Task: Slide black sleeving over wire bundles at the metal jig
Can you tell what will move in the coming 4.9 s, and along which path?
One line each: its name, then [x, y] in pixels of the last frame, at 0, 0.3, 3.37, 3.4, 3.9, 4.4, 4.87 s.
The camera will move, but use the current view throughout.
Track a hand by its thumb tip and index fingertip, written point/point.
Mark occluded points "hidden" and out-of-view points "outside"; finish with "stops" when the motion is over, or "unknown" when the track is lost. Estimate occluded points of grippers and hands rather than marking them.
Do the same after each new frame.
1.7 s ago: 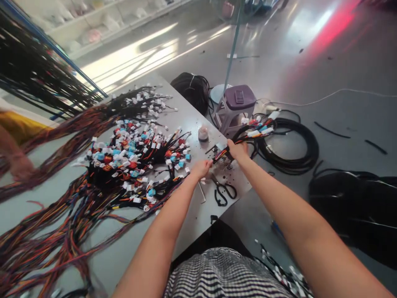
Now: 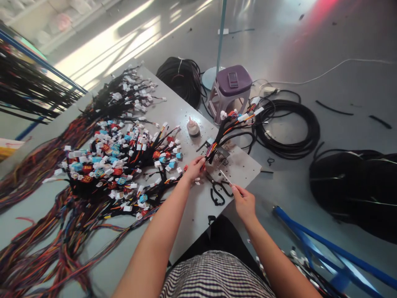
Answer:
multicolored wire harness with connectors: [143, 220] [143, 221] [154, 202] stops
long black sleeving tube: hidden hidden [220, 196] [233, 234] [243, 215] [297, 142] [312, 180]
thin metal pin: [226, 178] [225, 181] [205, 157] stops
right hand: [233, 188]/[229, 187] [231, 187]/[228, 186] [374, 238]/[362, 246] unknown

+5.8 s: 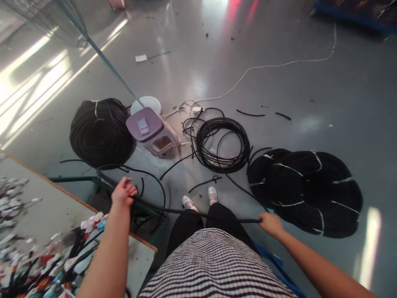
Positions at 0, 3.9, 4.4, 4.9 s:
long black sleeving tube: [195, 214] [218, 171] [214, 213] [208, 268]
right hand: [262, 221]/[261, 224] [235, 126]/[238, 136] unknown

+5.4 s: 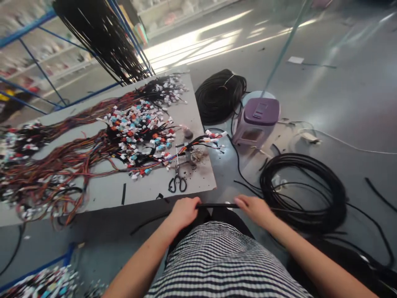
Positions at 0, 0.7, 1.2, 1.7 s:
multicolored wire harness with connectors: [130, 171] [130, 171] [130, 171] [143, 173]
long black sleeving tube: [216, 205] [162, 188] [199, 162] [191, 154]
left hand: [196, 209]/[198, 206] [147, 188]/[156, 182] [169, 156]/[174, 158] [177, 157]/[181, 160]
right hand: [234, 202]/[234, 204] [170, 194]/[172, 190] [198, 166]/[199, 164] unknown

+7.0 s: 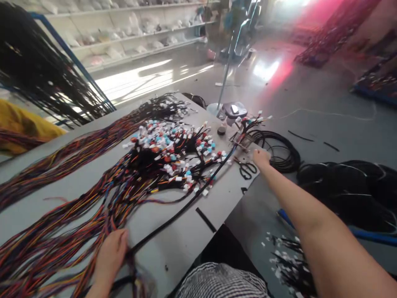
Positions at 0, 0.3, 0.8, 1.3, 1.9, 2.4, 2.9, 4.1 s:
multicolored wire harness with connectors: [186, 207] [208, 179] [237, 139] [237, 140] [234, 141] [231, 157] [252, 155] hidden
long black sleeving tube: [177, 216] [220, 165] [232, 149] [229, 159] [230, 166] [233, 170] [252, 162] hidden
thin metal pin: [239, 146] [242, 146] [238, 157] [233, 168] [233, 168] hidden hidden hidden
black scissors: [246, 169] [246, 169] [246, 169] [242, 168] [248, 170] [246, 156] [257, 159] [254, 171]
left hand: [125, 235]/[132, 235] [217, 159]/[218, 162] [236, 133]/[238, 145] [234, 136]/[235, 147] [232, 136]/[235, 146] [230, 137]/[233, 148] [263, 145]/[261, 152] unknown
right hand: [255, 152]/[250, 158] [248, 150]/[248, 152] [254, 179]/[255, 189] [244, 170]/[246, 165] [247, 167]/[251, 174] [242, 146]/[246, 155] [263, 145]/[255, 147] unknown

